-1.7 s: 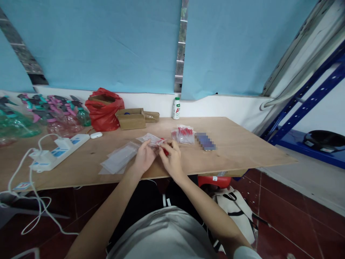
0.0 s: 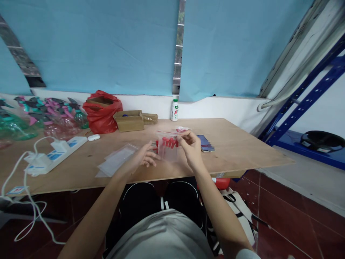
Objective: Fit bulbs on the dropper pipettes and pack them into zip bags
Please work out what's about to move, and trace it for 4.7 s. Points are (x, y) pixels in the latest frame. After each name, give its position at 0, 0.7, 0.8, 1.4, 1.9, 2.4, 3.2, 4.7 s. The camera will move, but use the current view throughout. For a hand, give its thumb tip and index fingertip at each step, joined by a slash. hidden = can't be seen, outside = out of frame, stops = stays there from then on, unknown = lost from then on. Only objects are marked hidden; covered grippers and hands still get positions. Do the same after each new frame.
clear zip bag of red-bulb droppers: (168, 146) (160, 151) (159, 152) (162, 155) (163, 155) (163, 156) (164, 157) (160, 152)
left hand: (152, 142)/(159, 149) (152, 139)/(150, 141) (152, 138)/(151, 141) (159, 144)/(160, 144) (160, 143)/(160, 145) (161, 144)/(161, 146) (161, 145)/(162, 147) (159, 144)/(158, 145)
right hand: (177, 137)/(180, 139) (171, 141)/(173, 143) (170, 141)/(173, 143) (165, 146)/(166, 147) (164, 147)/(165, 147) (163, 147)/(165, 148) (163, 147)/(164, 149) (165, 145)/(166, 146)

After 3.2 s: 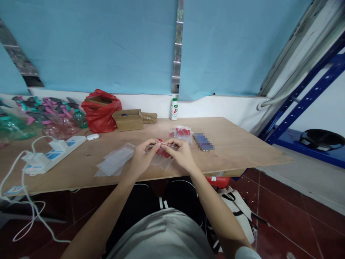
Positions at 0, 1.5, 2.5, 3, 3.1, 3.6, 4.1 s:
clear zip bag of red-bulb droppers: (162, 155) (159, 151) (159, 151) (156, 149) (156, 148) (183, 133) (183, 136)
clear zip bag: (116, 160) (116, 160) (116, 160) (116, 160) (116, 160) (116, 160) (122, 156)
left hand: (160, 144)/(161, 146) (158, 143)/(157, 144) (156, 141)/(156, 144) (149, 137)/(151, 141) (149, 137)/(151, 142) (121, 136)/(121, 136) (126, 147)/(118, 147)
right hand: (161, 146)/(163, 147) (164, 144)/(165, 145) (163, 143)/(165, 144) (160, 146)/(161, 143) (160, 146)/(161, 146) (185, 125)/(188, 125) (188, 125)/(191, 121)

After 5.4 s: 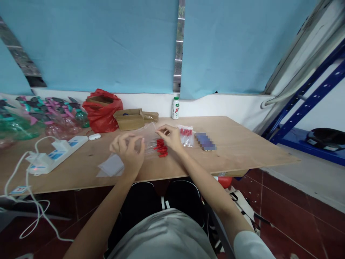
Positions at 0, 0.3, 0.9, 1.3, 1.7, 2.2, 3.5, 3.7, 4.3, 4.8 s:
clear zip bag: (141, 135) (144, 129) (148, 134) (150, 132) (147, 136) (147, 129) (152, 128) (141, 137) (132, 146) (127, 147)
left hand: (143, 140)/(141, 139) (149, 141)/(149, 139) (150, 142)/(150, 143) (149, 142)/(150, 143) (148, 142)/(149, 143) (150, 144)/(147, 147) (155, 147)/(145, 131) (146, 140)/(146, 131) (126, 136)/(140, 135) (118, 137)/(137, 139)
right hand: (156, 130)/(157, 132) (148, 143)/(150, 143) (152, 143)/(154, 143) (153, 143)/(154, 144) (157, 138)/(158, 139) (155, 143)/(151, 138) (162, 135)/(158, 129) (154, 141)/(148, 136) (158, 145)/(158, 141) (163, 150)/(162, 148)

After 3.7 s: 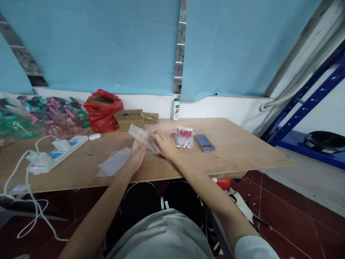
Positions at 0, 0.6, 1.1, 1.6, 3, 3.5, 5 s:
clear zip bag: (143, 137) (140, 146) (135, 147) (133, 147) (145, 144) (144, 149) (134, 146)
dropper pipette with red bulb: hidden hidden (160, 150) (165, 140) (152, 145) (147, 149) hidden
left hand: (147, 141)/(146, 132) (127, 136)/(140, 135) (119, 137)/(137, 139) (115, 141)/(129, 138) (146, 141)/(150, 134) (144, 144)/(148, 137) (131, 141)/(134, 138)
right hand: (154, 142)/(148, 137) (158, 145)/(158, 141) (163, 151)/(162, 149) (173, 142)/(176, 141) (156, 149)/(158, 152) (156, 151)/(157, 152) (172, 145)/(171, 143)

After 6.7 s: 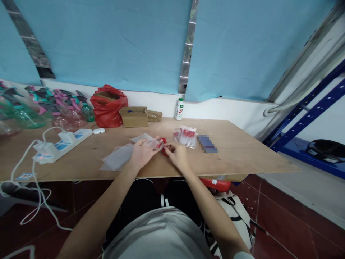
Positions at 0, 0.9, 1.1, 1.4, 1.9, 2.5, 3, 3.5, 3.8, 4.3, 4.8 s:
clear zip bag: (148, 141) (142, 139) (143, 139) (147, 140) (149, 141) (149, 141) (142, 140) (138, 141) (138, 141) (145, 141) (149, 140)
dropper pipette with red bulb: (163, 150) (172, 139) (167, 142) (155, 144) (153, 144) hidden hidden hidden hidden hidden hidden
dropper pipette with red bulb: hidden hidden hidden hidden hidden hidden (163, 150) (167, 143) (162, 145) (153, 146) (152, 145)
left hand: (148, 140)/(157, 135) (142, 138)/(145, 130) (142, 138)/(146, 131) (147, 140)/(153, 132) (151, 143)/(159, 135) (148, 141)/(155, 134) (141, 140)/(146, 130) (137, 139)/(142, 130) (138, 140)/(141, 130) (145, 139)/(153, 131) (150, 141)/(159, 134)
right hand: (166, 148)/(163, 147) (182, 138)/(181, 139) (175, 140)/(175, 141) (160, 149)/(163, 149) (160, 151)/(157, 150) (166, 148)/(163, 146) (168, 153)/(165, 149) (175, 142)/(174, 142) (171, 144)/(170, 144) (158, 152)/(159, 150) (158, 152)/(157, 151)

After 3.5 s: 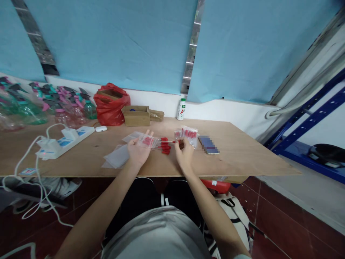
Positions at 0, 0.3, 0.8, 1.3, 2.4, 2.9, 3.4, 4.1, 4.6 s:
clear zip bag: (140, 140) (139, 139) (147, 140) (151, 139) (142, 140) (139, 140) (139, 140) (147, 138) (151, 139)
dropper pipette with red bulb: (169, 142) (164, 144) (155, 145) (153, 144) hidden hidden hidden hidden hidden
dropper pipette with red bulb: hidden hidden hidden hidden (164, 150) (168, 140) (158, 146) (150, 143) hidden
left hand: (139, 138)/(144, 129) (140, 139)/(144, 129) (147, 138)/(155, 131) (152, 140)/(161, 134) (142, 138)/(146, 128) (138, 139)/(140, 128) (139, 138)/(143, 128) (152, 144)/(152, 127) (155, 148)/(156, 128)
right hand: (177, 142)/(176, 142) (173, 144)/(172, 144) (160, 151)/(160, 149) (159, 151)/(158, 150) (169, 154)/(167, 153) (178, 141)/(177, 140) (166, 146)/(166, 145) (157, 152)/(156, 151) (157, 152)/(157, 153)

